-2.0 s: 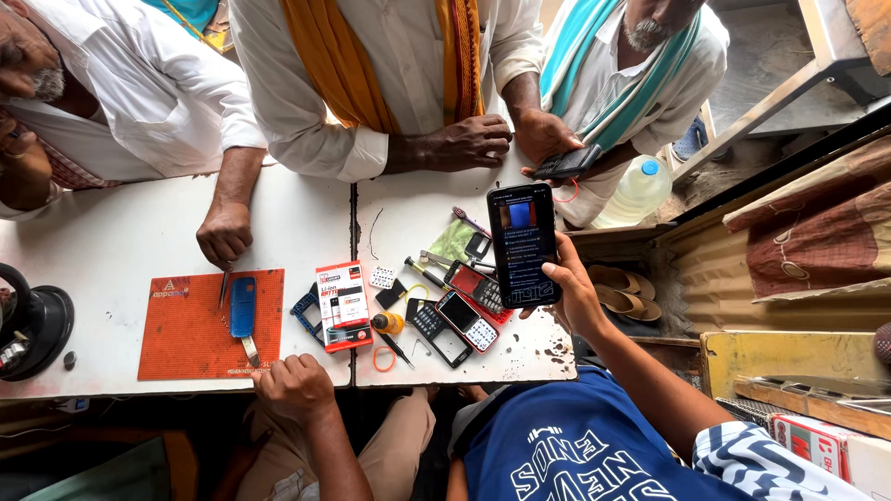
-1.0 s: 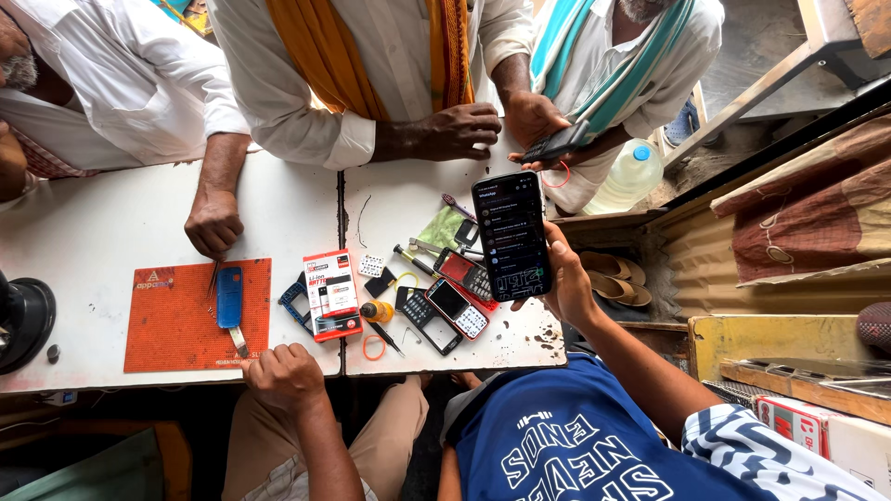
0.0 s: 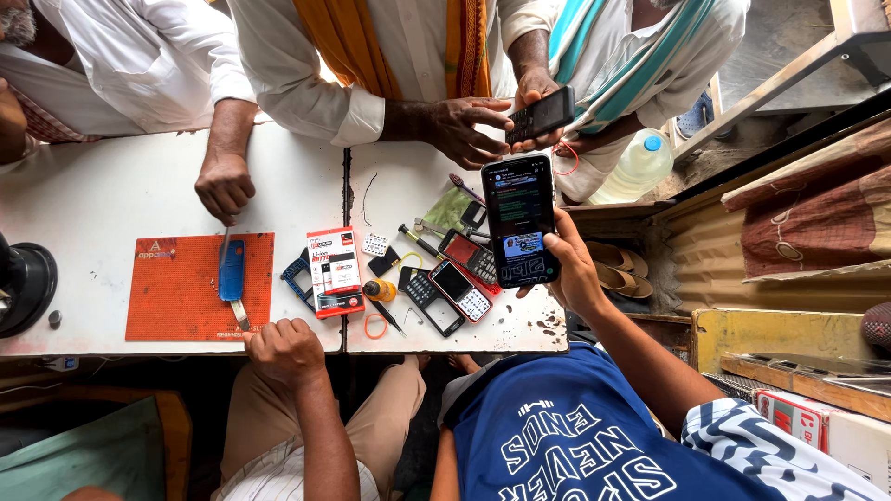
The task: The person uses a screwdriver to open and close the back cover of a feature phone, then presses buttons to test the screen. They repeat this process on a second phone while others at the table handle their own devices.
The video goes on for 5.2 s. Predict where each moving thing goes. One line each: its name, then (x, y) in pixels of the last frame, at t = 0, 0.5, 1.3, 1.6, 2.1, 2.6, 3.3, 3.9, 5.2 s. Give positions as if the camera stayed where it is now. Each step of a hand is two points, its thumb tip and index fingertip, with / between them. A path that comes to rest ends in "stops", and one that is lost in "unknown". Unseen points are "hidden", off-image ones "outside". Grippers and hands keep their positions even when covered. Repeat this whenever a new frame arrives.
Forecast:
black touchscreen smartphone: (522, 221) (544, 223) (604, 330) (603, 341) (602, 358) (601, 374) hidden hidden hidden
left hand: (279, 318)/(293, 339) (266, 320)/(264, 334) (132, 291)/(130, 282) (133, 292)/(131, 286) (222, 311)/(214, 308) (349, 309)/(341, 296) (351, 301)/(341, 287) (418, 422)/(421, 422) (441, 320)/(392, 283)
right hand: (549, 239)/(534, 206) (568, 252)/(552, 215) (633, 298)/(590, 296) (543, 376)/(556, 381) (577, 379)/(580, 371) (588, 349)/(580, 353) (571, 328)/(568, 323) (458, 281)/(449, 269) (495, 215)/(491, 196)

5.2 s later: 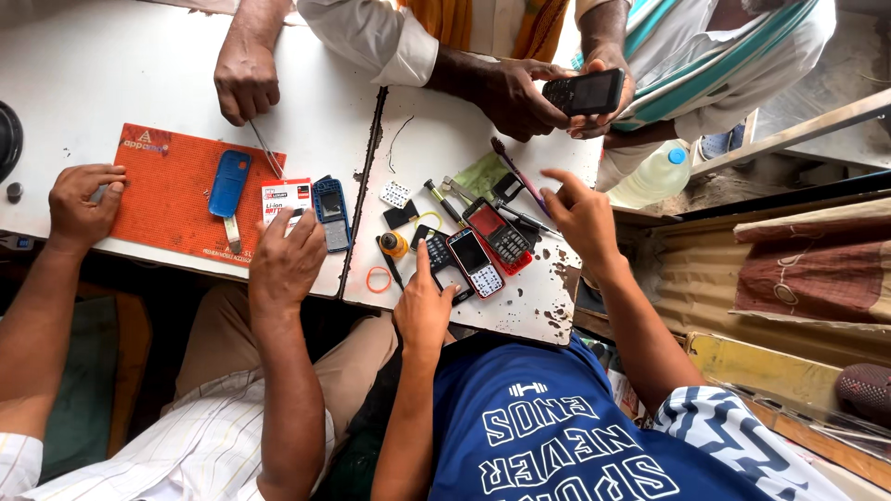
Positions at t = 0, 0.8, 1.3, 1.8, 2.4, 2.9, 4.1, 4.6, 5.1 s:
black feature phone front housing with keypad: (445, 267) (452, 291) (477, 337) (469, 348) (470, 344) (469, 343) (458, 334) (453, 333) (451, 332)
silver and black precision screwdriver: (526, 218) (548, 202) (555, 243) (523, 304) (507, 321) (505, 320) (470, 312) (463, 306) (463, 305)
left hand: (457, 288)/(416, 240) (449, 290)/(425, 267) (470, 326)/(466, 293) (475, 340)/(465, 306) (479, 336)/(466, 304) (479, 337)/(467, 305) (468, 326)/(455, 298) (461, 320)/(446, 291) (459, 315)/(443, 288)
right hand: (543, 195)/(543, 174) (553, 207)/(551, 189) (542, 256)/(583, 221) (514, 315)/(555, 294) (498, 328)/(525, 309) (494, 330)/(525, 315) (478, 330)/(488, 307) (472, 313)/(483, 296) (476, 311)/(486, 296)

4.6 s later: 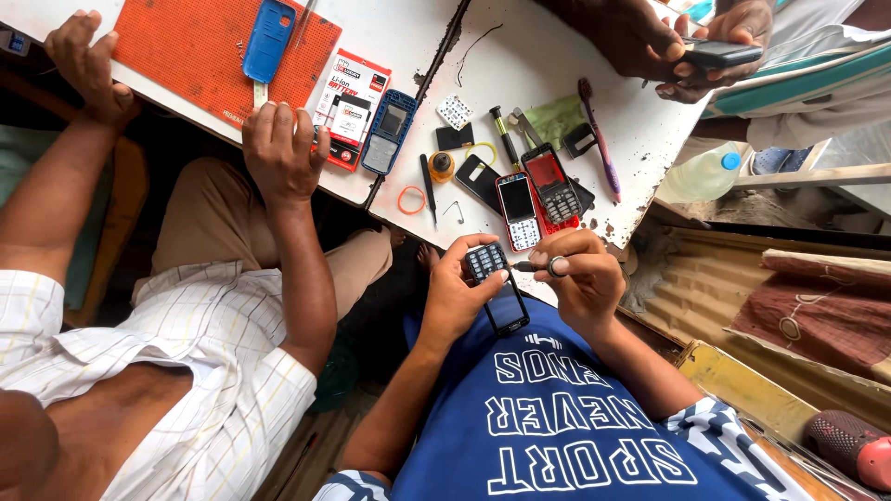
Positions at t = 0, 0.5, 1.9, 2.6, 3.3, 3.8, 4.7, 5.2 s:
black feature phone front housing with keypad: (497, 288) (497, 286) (492, 248) (491, 244) (481, 249) (505, 274) (512, 294) (507, 310)
silver and black precision screwdriver: (540, 266) (543, 265) (530, 213) (513, 219) (509, 203) (541, 230) (529, 254) (505, 273)
left hand: (506, 276)/(495, 241) (506, 271)/(495, 237) (499, 234)/(485, 206) (496, 237)/(482, 200) (485, 243)/(469, 208) (505, 256)/(504, 225) (507, 268)/(508, 243) (507, 280)/(511, 256)
right hand: (536, 274)/(561, 261) (543, 274)/(566, 262) (536, 215)/(551, 201) (504, 232)/(503, 203) (500, 213)/(500, 187) (538, 238)/(567, 220) (505, 266)/(537, 246) (505, 285)/(518, 278)

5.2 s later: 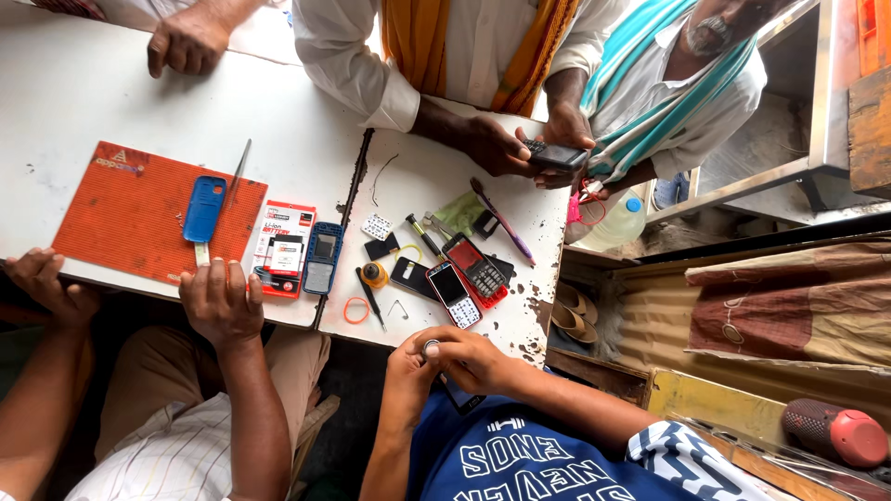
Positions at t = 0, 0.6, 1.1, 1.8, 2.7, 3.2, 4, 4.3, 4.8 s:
black feature phone front housing with keypad: (455, 383) (462, 383) (456, 378) (453, 367) (447, 349) (450, 353) (441, 350) (418, 353) (413, 357)
silver and black precision screwdriver: (429, 351) (430, 343) (429, 350) (429, 341) (437, 320) (439, 333) (447, 307) (429, 256) (420, 252)
left hand: (447, 355)/(447, 333) (446, 353)/(445, 335) (443, 356)/(443, 328) (445, 347)/(444, 331) (444, 334)/(440, 312) (445, 334)/(441, 311) (436, 334)/(432, 312) (412, 336)/(406, 317) (405, 334)/(405, 319)
right hand: (437, 361)/(435, 352) (428, 355)/(429, 337) (429, 359)/(433, 346) (438, 343)/(437, 329) (437, 333)/(444, 315) (434, 341)/(447, 320) (450, 310)/(465, 293) (432, 264)/(440, 244) (421, 260)/(429, 239)

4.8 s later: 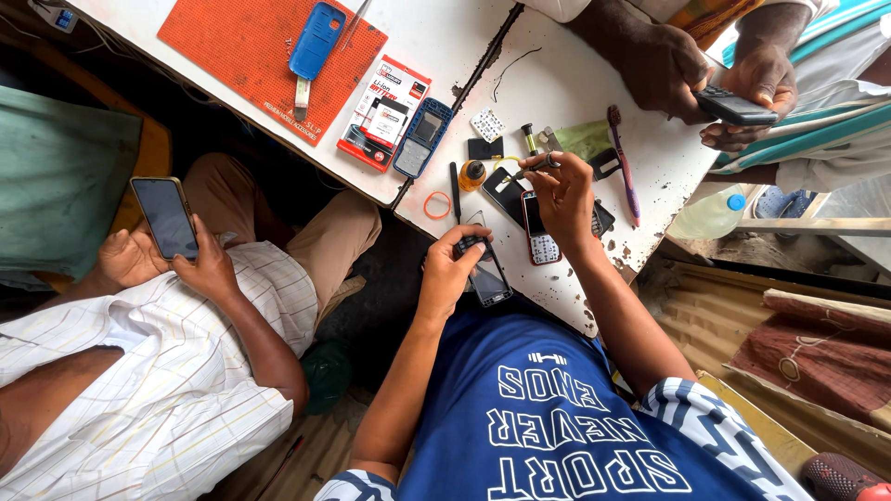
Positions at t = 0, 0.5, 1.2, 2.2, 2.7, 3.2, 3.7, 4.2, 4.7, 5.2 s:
black feature phone front housing with keypad: (483, 270) (477, 259) (475, 265) (485, 281) (496, 282) (497, 282) (498, 281) (496, 279) (501, 272) (504, 270)
silver and black precision screwdriver: (536, 166) (523, 166) (504, 167) (519, 260) (565, 237) (562, 235) (562, 236) (554, 239) (550, 248) (553, 249)
left hand: (484, 245)/(489, 230) (492, 237)/(477, 214) (491, 243)/(483, 220) (497, 248)/(501, 246) (507, 255)/(509, 255) (510, 259)/(513, 258) (511, 259)/(515, 258) (510, 258)/(513, 258) (505, 255)/(510, 245) (510, 255)/(512, 245)
right hand: (531, 175)/(554, 154) (518, 173)/(521, 158) (509, 182)/(518, 177) (520, 265)/(516, 245) (552, 241)/(605, 219) (543, 244)/(590, 218) (544, 244)/(589, 217) (536, 250)/(581, 224) (533, 254)/(576, 247) (535, 252)/(580, 246)

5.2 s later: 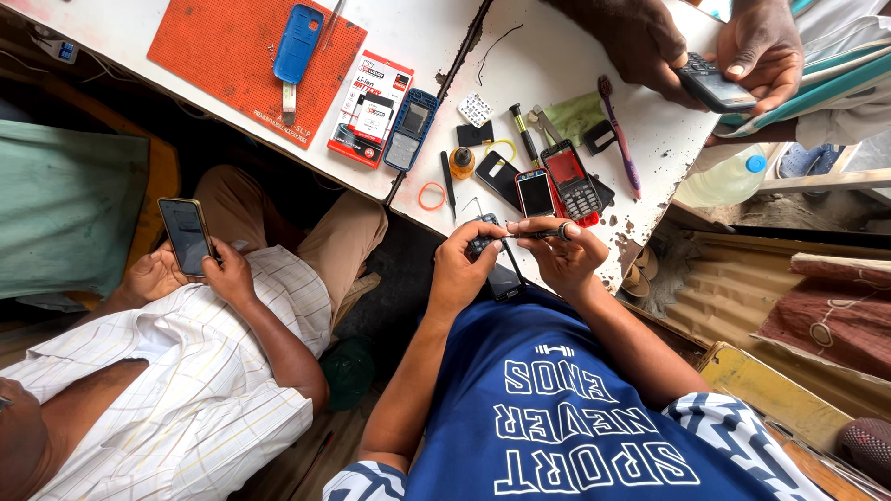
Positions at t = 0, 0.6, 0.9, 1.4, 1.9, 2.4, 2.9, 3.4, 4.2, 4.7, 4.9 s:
black feature phone front housing with keypad: (496, 259) (495, 259) (495, 258) (495, 258) (492, 257) (486, 256) (483, 255) (482, 255) (428, 251) (571, 234) (619, 236)
silver and black precision screwdriver: (540, 234) (543, 235) (543, 235) (542, 234) (527, 234) (513, 235) (508, 229) (506, 225) (475, 186) (486, 193) (486, 193)
left hand: (500, 244)/(502, 233) (499, 244)/(503, 232) (499, 244)/(503, 232) (500, 243)/(502, 231) (498, 242)/(490, 220) (493, 243)/(480, 215) (490, 242)/(476, 216) (488, 243)/(475, 217) (406, 249)/(389, 245) (544, 264)/(524, 247) (543, 259)/(520, 184)
right hand: (524, 239)/(565, 229) (526, 240)/(571, 230) (525, 239)/(570, 229) (524, 241)/(568, 229) (535, 238)/(557, 225) (523, 243)/(544, 228) (519, 236)/(541, 223) (520, 234)/(538, 220) (479, 200)/(470, 178) (567, 245)/(565, 221) (608, 247)/(611, 230)

